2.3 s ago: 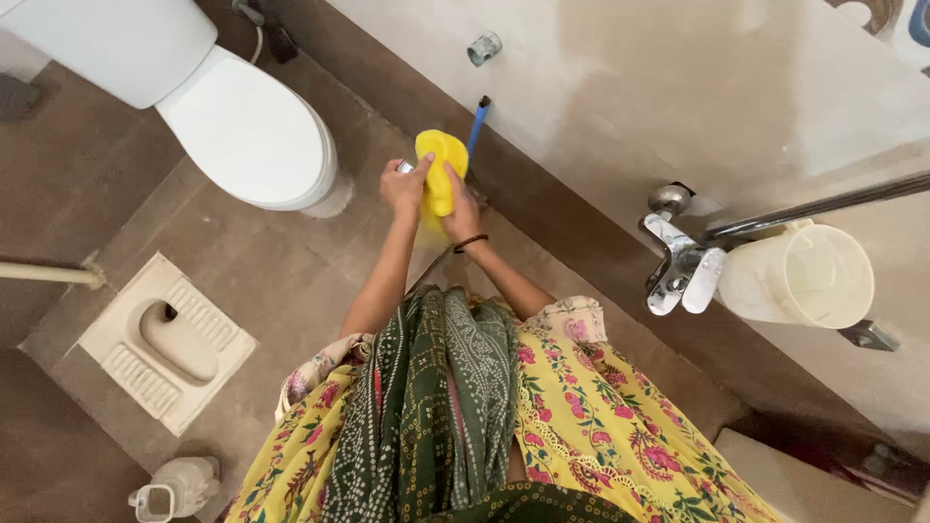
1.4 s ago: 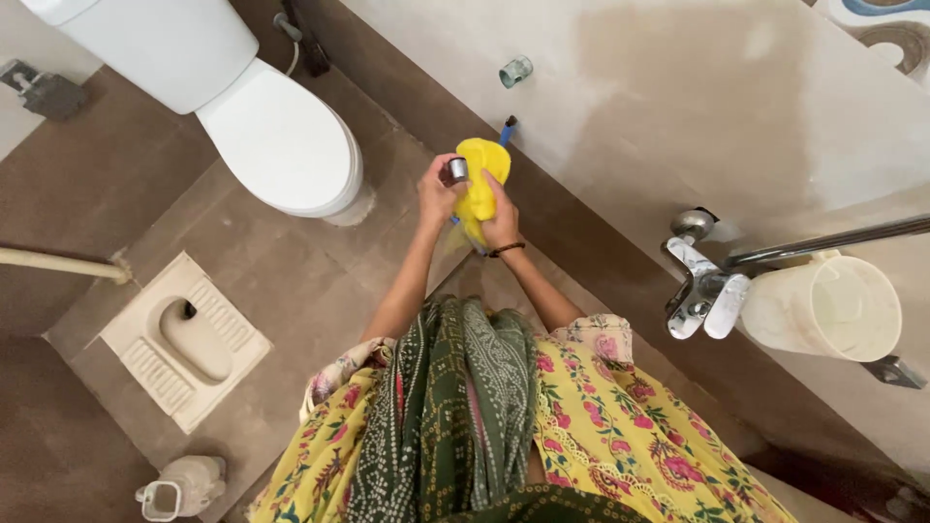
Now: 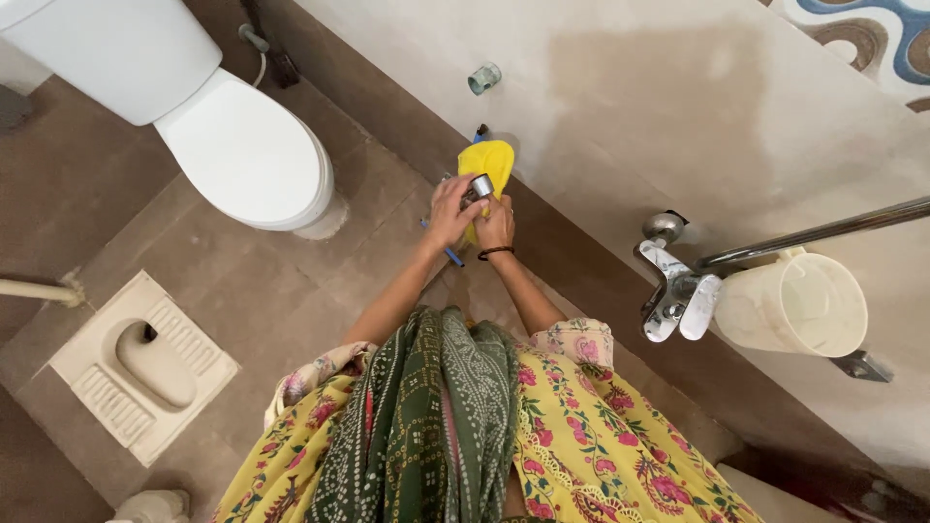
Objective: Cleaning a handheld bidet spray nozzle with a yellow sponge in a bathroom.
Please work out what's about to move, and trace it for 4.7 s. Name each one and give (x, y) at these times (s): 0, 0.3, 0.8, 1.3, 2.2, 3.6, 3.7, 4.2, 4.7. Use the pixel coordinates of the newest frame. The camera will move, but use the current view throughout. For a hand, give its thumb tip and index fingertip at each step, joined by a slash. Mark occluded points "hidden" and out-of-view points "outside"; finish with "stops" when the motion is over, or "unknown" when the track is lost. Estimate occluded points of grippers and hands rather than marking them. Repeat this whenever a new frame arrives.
yellow sponge: (488, 167) (517, 185) (474, 151) (490, 176) (512, 199) (494, 227) (484, 213) (474, 200) (462, 197)
chrome spray nozzle: (478, 190) (456, 173) (458, 187) (459, 200) (440, 152) (425, 186) (425, 187) (419, 186) (414, 186)
left hand: (482, 200)/(473, 174) (464, 183)/(452, 178) (459, 183)/(467, 196) (471, 205)/(471, 188) (447, 144)/(442, 138) (413, 164)/(426, 174) (416, 168)/(427, 177) (419, 168)/(425, 179) (438, 172)/(442, 187)
right hand: (476, 205)/(483, 194) (503, 204)/(513, 185) (473, 194)/(472, 165) (492, 195)/(502, 174) (520, 204)/(533, 191) (494, 243)/(499, 224) (479, 232)/(484, 211) (474, 226)/(483, 209) (461, 217)/(488, 196)

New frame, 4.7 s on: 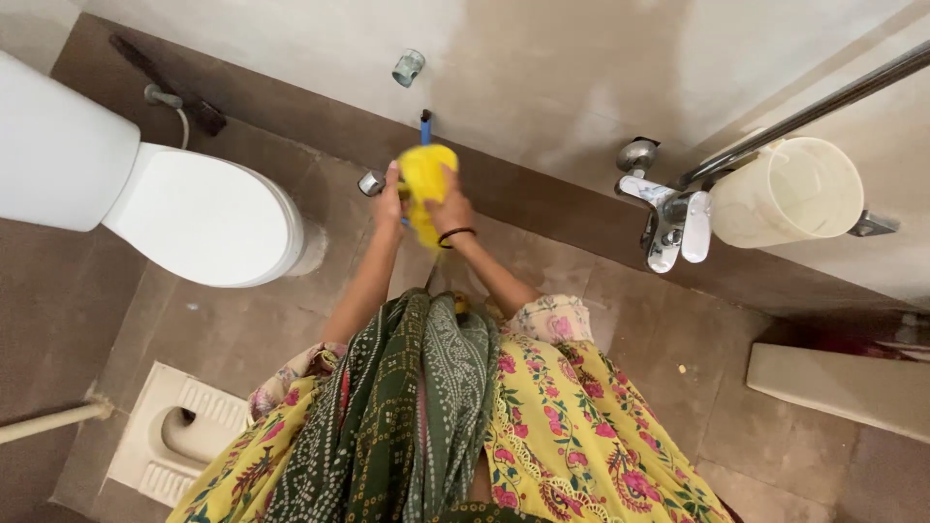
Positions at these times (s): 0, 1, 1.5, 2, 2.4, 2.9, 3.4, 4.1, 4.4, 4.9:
yellow sponge: (426, 180) (421, 167) (405, 171) (406, 181) (398, 175) (418, 170) (415, 188) (427, 181) (439, 199) (437, 194)
chrome spray nozzle: (376, 185) (381, 169) (358, 183) (358, 194) (357, 187) (376, 172) (362, 176) (374, 184) (369, 176) (372, 176)
left hand: (393, 164)/(404, 177) (400, 149)/(409, 153) (365, 156)/(394, 155) (358, 162)/(383, 175) (366, 162)/(390, 162) (395, 159)/(393, 168) (361, 165)/(378, 174) (372, 170)/(381, 182) (353, 160)/(366, 168) (360, 160)/(372, 167)
right hand: (431, 200)/(451, 170) (423, 195)/(424, 157) (416, 205)/(408, 173) (423, 221)/(407, 189) (410, 208)/(398, 177) (429, 202)/(423, 169) (431, 219)/(420, 190) (428, 217)/(431, 185) stops

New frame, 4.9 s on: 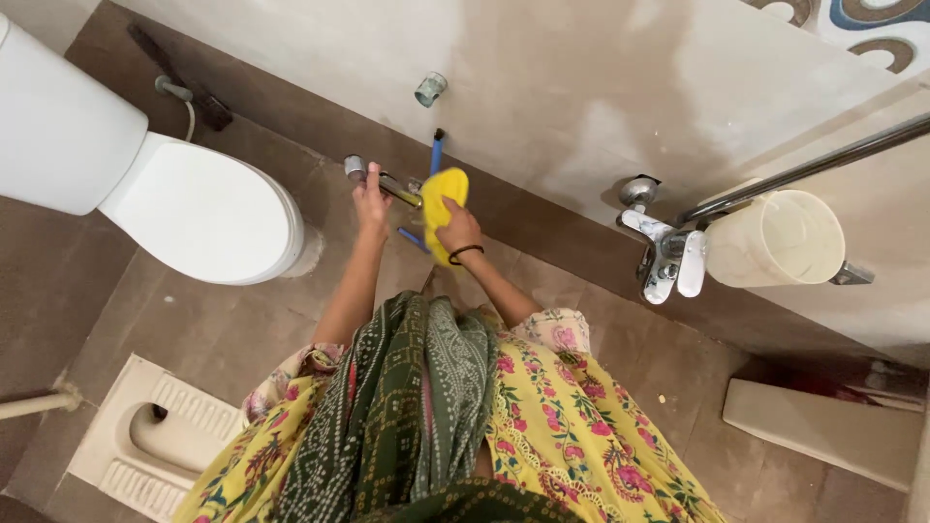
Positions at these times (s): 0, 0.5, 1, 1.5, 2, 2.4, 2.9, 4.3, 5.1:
yellow sponge: (443, 203) (467, 193) (438, 181) (393, 184) (394, 191) (422, 182) (400, 184) (418, 185) (444, 209)
chrome spray nozzle: (382, 180) (394, 176) (382, 179) (349, 190) (351, 199) (373, 194) (355, 203) (378, 177) (378, 187)
left hand: (372, 164)/(383, 171) (381, 159)/(391, 159) (378, 161)/(387, 174) (358, 166)/(374, 174) (354, 169)/(383, 171) (360, 170)/(385, 178) (358, 175)/(384, 183) (391, 175)/(386, 173) (367, 172)/(369, 172)
right hand: (440, 226)/(440, 195) (472, 219)/(477, 186) (452, 214)/(452, 175) (408, 223)/(399, 181) (405, 226)/(399, 184) (426, 219)/(421, 179) (408, 221)/(403, 181) (432, 221)/(425, 179) (450, 232)/(450, 197)

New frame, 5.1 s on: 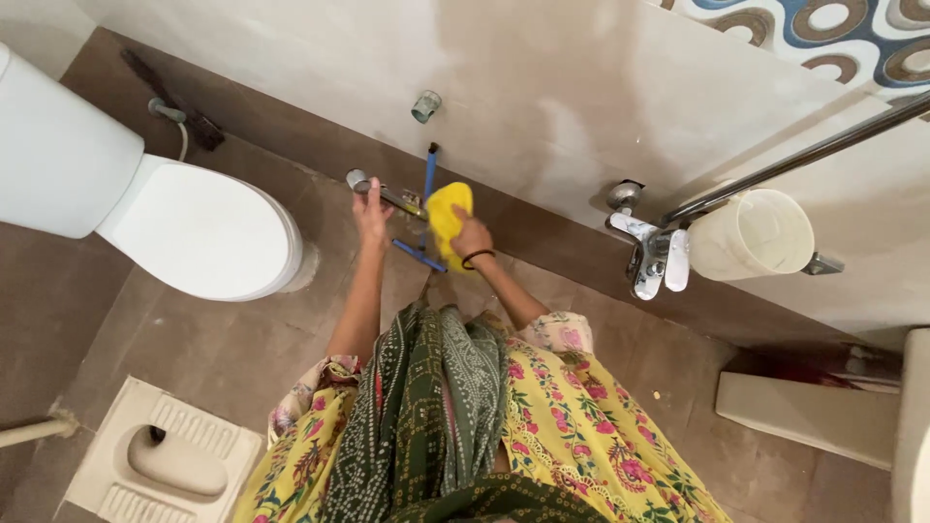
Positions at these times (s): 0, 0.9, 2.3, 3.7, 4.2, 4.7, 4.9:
yellow sponge: (449, 215) (453, 212) (446, 200) (460, 195) (478, 198) (454, 193) (448, 191)
chrome spray nozzle: (385, 195) (377, 191) (381, 200) (401, 207) (414, 207) (408, 199) (402, 194)
left hand: (375, 181)/(375, 181) (362, 172)/(376, 176) (357, 185)/(374, 197) (387, 192)/(400, 202) (401, 195)/(415, 198) (418, 187)/(419, 187) (415, 180)/(416, 181)
right hand: (456, 237)/(454, 203) (456, 237)/(460, 202) (461, 229)/(452, 195) (463, 229)/(455, 195) (474, 223)/(479, 196) (472, 222)/(463, 190) (454, 220)/(454, 183)

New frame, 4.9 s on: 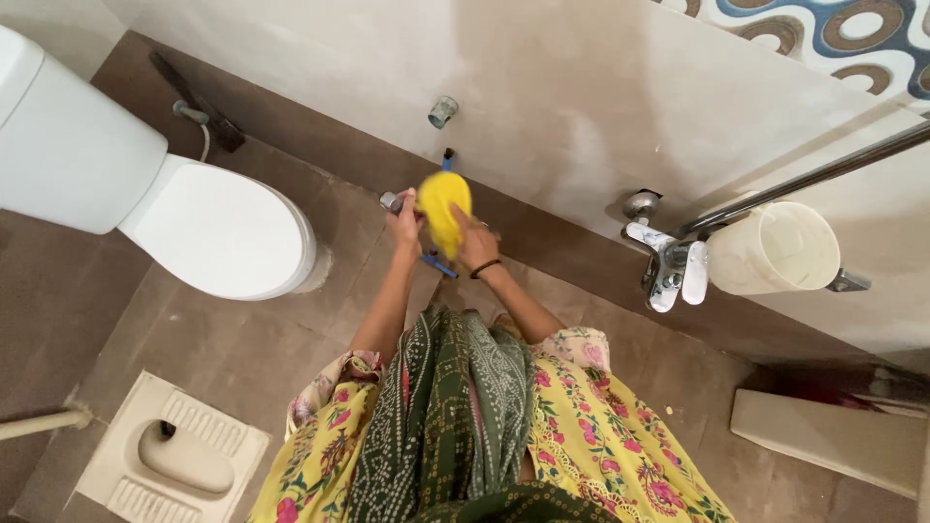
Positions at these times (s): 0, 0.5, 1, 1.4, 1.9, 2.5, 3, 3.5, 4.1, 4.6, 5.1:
yellow sponge: (443, 205) (444, 201) (445, 205) (452, 205) (428, 192) (439, 184) (477, 205) (458, 189) (458, 169) (430, 184) (459, 138)
chrome spray nozzle: (397, 205) (406, 209) (413, 207) (409, 204) hidden hidden (427, 183) (437, 191) stops
left hand: (410, 191)/(411, 192) (421, 197)/(421, 201) (431, 200)/(429, 195) (423, 197)/(420, 187) (448, 213)/(445, 204) (446, 197)/(440, 182) (441, 184)/(435, 177) (444, 200)/(440, 186) (445, 199)/(439, 182) (435, 195)/(432, 184) (444, 204)/(436, 188)
right hand: (448, 234)/(450, 197) (473, 228)/(455, 199) (444, 238)/(449, 193) (457, 234)/(439, 203) (434, 216)/(417, 199) (460, 205)/(444, 179) (486, 222)/(482, 189) (467, 216)/(463, 174) (473, 205)/(467, 165) (453, 216)/(429, 187) (475, 179)/(470, 135)

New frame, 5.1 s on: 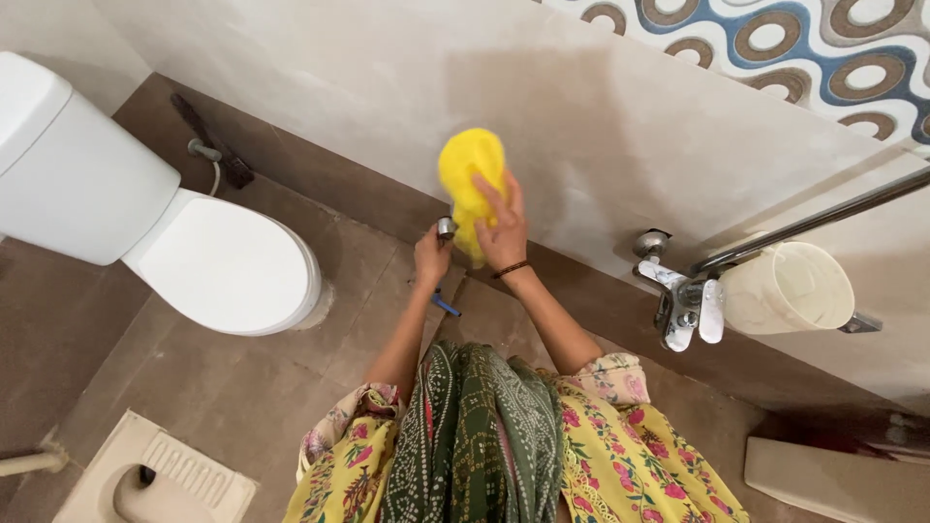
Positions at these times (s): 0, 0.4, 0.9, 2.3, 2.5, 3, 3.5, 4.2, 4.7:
yellow sponge: (472, 179) (460, 210) (455, 217) (464, 222) (472, 221) (471, 221) (457, 220) (490, 205) (478, 240)
right hand: (486, 217)/(484, 176) (479, 242)/(463, 211) (470, 246)/(453, 214) (474, 247)/(466, 212) (484, 252)/(478, 214) (478, 245)/(473, 211) (470, 242)/(458, 211) (493, 233)/(484, 204) (483, 261)/(478, 233)

